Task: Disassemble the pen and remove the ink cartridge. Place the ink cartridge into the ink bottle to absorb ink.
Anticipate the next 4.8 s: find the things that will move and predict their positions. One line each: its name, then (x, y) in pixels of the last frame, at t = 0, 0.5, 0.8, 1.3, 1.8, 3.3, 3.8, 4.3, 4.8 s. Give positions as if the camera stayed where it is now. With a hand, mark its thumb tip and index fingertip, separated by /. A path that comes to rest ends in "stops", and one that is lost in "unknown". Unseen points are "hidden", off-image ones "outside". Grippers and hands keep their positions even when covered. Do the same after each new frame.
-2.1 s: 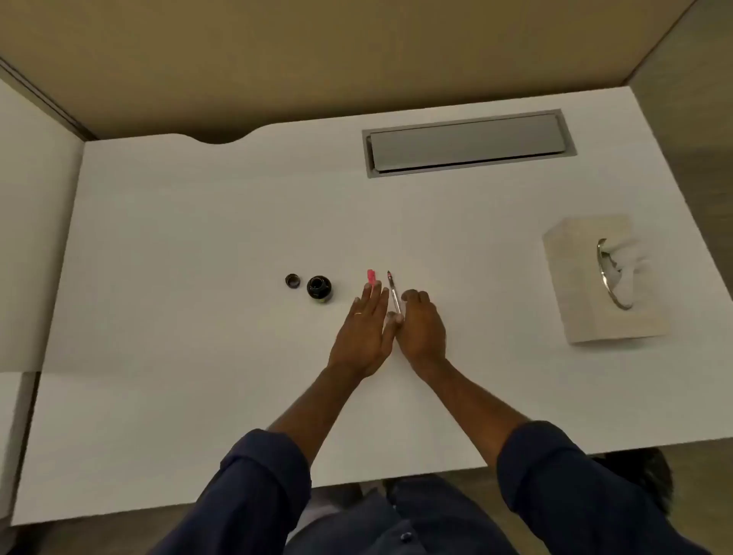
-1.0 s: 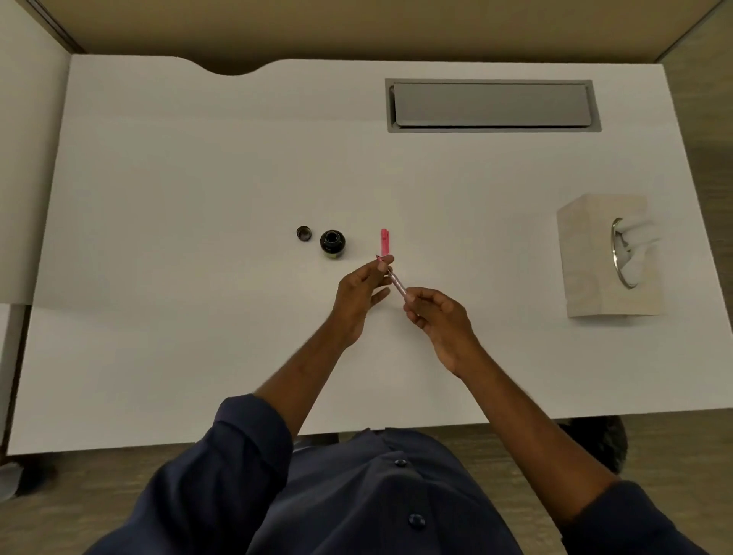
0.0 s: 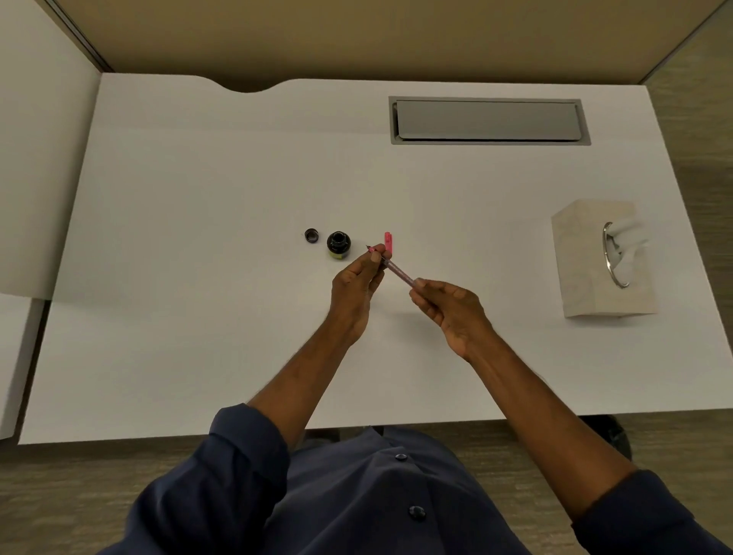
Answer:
pen nib section with red-ended ink cartridge: (385, 261) (375, 270) (378, 272) (387, 271) (386, 270) (373, 269) (380, 265) (380, 262) (370, 248)
silver pen barrel: (409, 280) (406, 287) (407, 286) (410, 285) (406, 281) (408, 258) (414, 257) (411, 263) (411, 263)
left hand: (376, 260)/(383, 250) (364, 267)/(372, 257) (367, 269)/(373, 258) (376, 270)/(382, 260) (377, 268)/(382, 259) (354, 254)/(363, 254) (362, 252)/(371, 251) (361, 251)/(369, 250) (348, 239)/(363, 244)
right hand: (419, 283)/(417, 283) (416, 284)/(414, 279) (417, 286)/(416, 280) (415, 279)/(410, 277) (411, 278)/(401, 287) (401, 269)/(414, 266) (410, 268)/(426, 268) (414, 243)/(416, 252) (383, 254)/(388, 248)

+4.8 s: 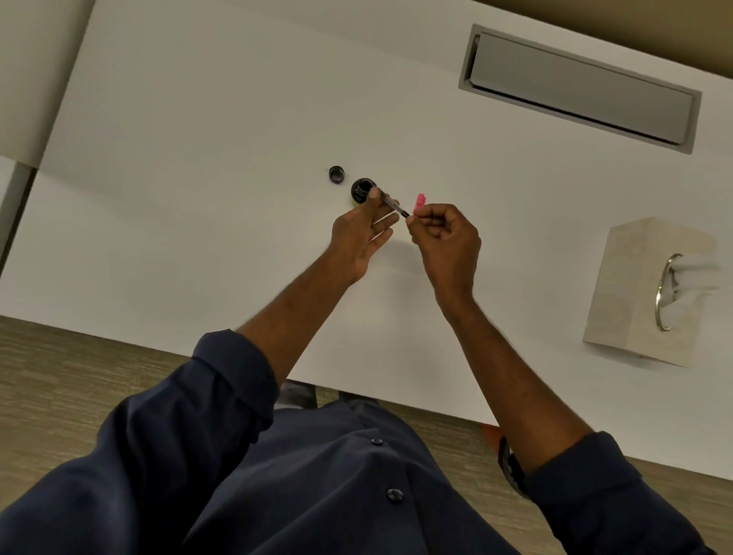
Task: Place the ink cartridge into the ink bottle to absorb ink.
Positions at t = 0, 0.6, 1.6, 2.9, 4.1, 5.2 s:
pen nib section with red-ended ink cartridge: (400, 209) (384, 198) (372, 179) (364, 177) stops
left hand: (378, 192)/(393, 202) (378, 205)/(368, 184) (371, 189)/(366, 183) (365, 183)/(361, 182) (368, 185)/(364, 182) (363, 184)/(358, 181)
right hand: (413, 221)/(420, 215) (399, 205)/(402, 199) (384, 169)/(384, 162) (369, 164)/(373, 158) (369, 155)/(381, 164) (361, 156)/(381, 167)

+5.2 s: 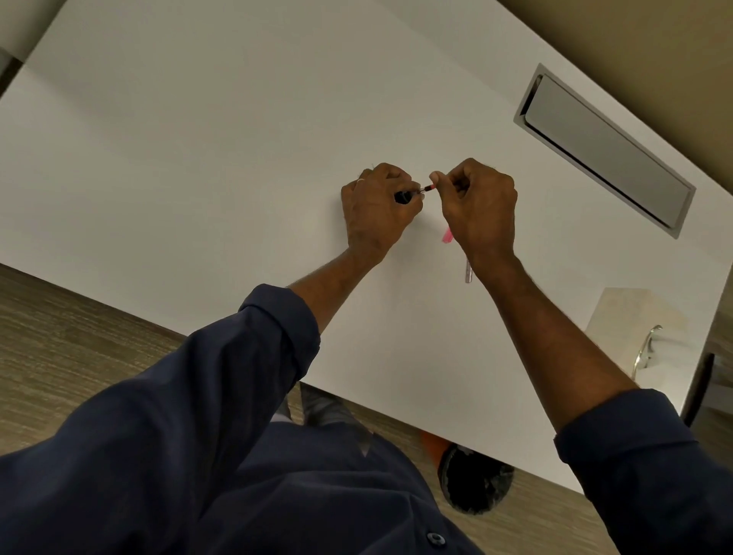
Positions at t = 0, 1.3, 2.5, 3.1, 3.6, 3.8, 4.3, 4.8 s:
right hand: (438, 169)/(449, 185) (438, 170)/(448, 170) (438, 171)/(446, 178) (432, 180)/(440, 171) (431, 179)/(446, 183) (439, 184)/(442, 184) (438, 184)/(443, 187) (433, 184)/(447, 181)

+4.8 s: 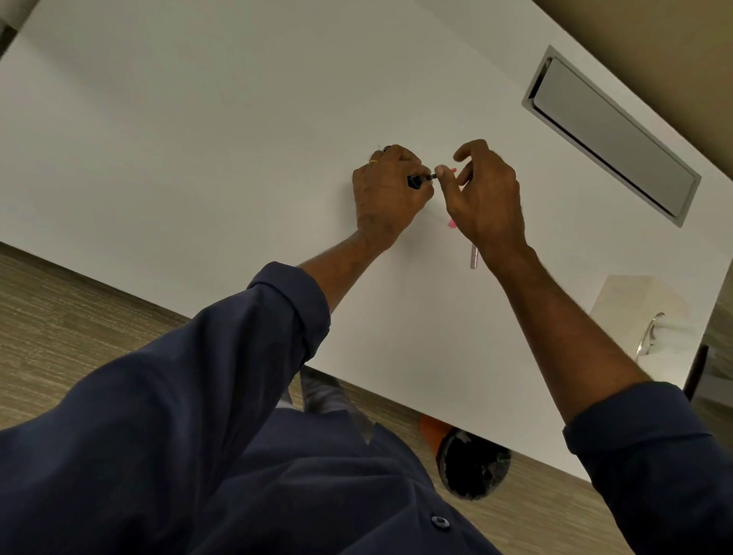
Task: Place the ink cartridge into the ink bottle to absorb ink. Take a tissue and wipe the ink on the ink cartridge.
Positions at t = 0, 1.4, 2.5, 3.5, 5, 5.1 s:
pen nib section with red-ended ink cartridge: (432, 176) (439, 177) (447, 202) (442, 216) (559, 320) (562, 323)
white tissue: (669, 339) (669, 339) (669, 339) (669, 339) (696, 353) (685, 346)
left hand: (429, 180)/(423, 176) (433, 184)/(429, 177) (439, 203)/(440, 178) (432, 199)/(429, 209) (570, 312)/(568, 312) (574, 316)/(570, 315)
right hand: (444, 164)/(458, 162) (460, 158)/(468, 184) (467, 203)/(456, 221) (453, 235)/(438, 240) (666, 347)/(692, 350) (675, 351)/(683, 345)

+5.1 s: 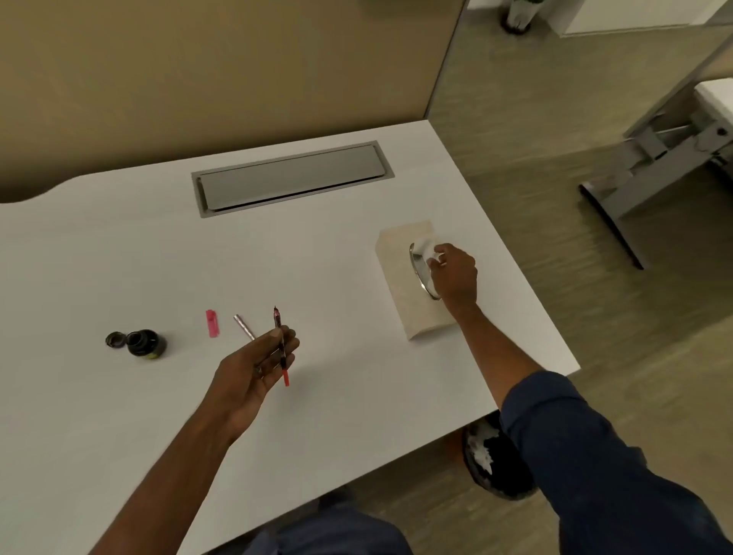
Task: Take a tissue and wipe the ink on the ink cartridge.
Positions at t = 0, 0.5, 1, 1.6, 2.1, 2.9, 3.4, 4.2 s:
pen nib section with red-ended ink cartridge: (282, 347) (297, 348) (299, 357) (291, 369) (286, 367) (305, 359) (298, 368) (258, 357)
white tissue: (428, 255) (440, 263) (459, 251) (472, 250) (417, 271) (455, 266) (311, 318) (289, 302)
beige tissue box: (416, 280) (416, 280) (431, 266) stops
left hand: (277, 337)/(289, 334) (295, 338)/(304, 335) (296, 347)/(303, 342) (288, 358)/(297, 353) (283, 358)/(291, 352) (307, 347)/(313, 344) (307, 341)/(315, 345) (258, 360)/(261, 367)
right hand: (431, 262)/(436, 252) (458, 250)/(458, 248) (483, 241)/(483, 243) (503, 251)/(501, 254) (438, 290)/(437, 263) (463, 271)/(455, 252) (335, 310)/(327, 285) (310, 293)/(301, 288)

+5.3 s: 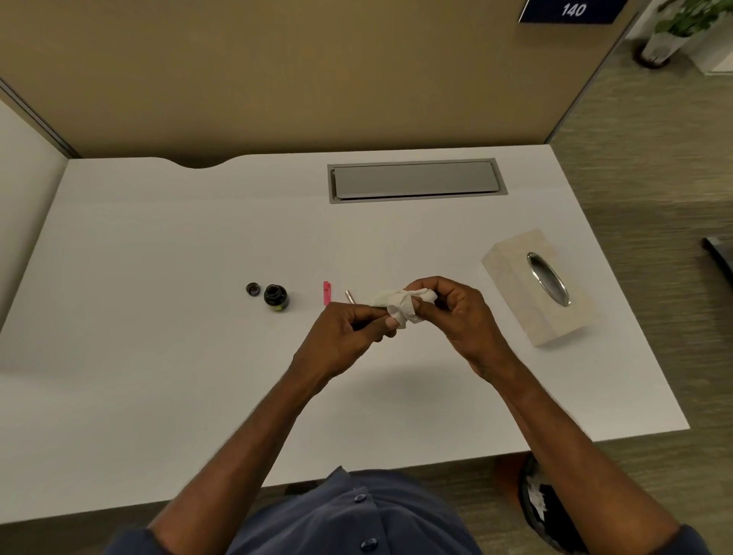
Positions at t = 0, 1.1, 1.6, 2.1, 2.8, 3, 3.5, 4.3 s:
pen nib section with red-ended ink cartridge: (385, 319) (380, 303) (375, 297) (373, 289) (363, 314) (367, 319) (365, 319) (366, 308)
white tissue: (403, 303) (382, 283) (387, 288) (389, 280) (399, 263) (377, 279) (379, 279) (381, 264)
left hand: (393, 317)/(396, 332) (378, 299)/(389, 306) (373, 292)/(386, 306) (370, 288)/(376, 302) (368, 299)/(381, 307) (371, 305)/(384, 310) (372, 298)/(384, 303) (374, 289)/(382, 292)
right hand: (410, 299)/(406, 293) (410, 277)/(400, 280) (392, 280)/(388, 273) (402, 269)/(395, 265) (411, 256)/(403, 256) (395, 272)/(386, 269) (395, 267)/(384, 280) (389, 250)/(383, 252)

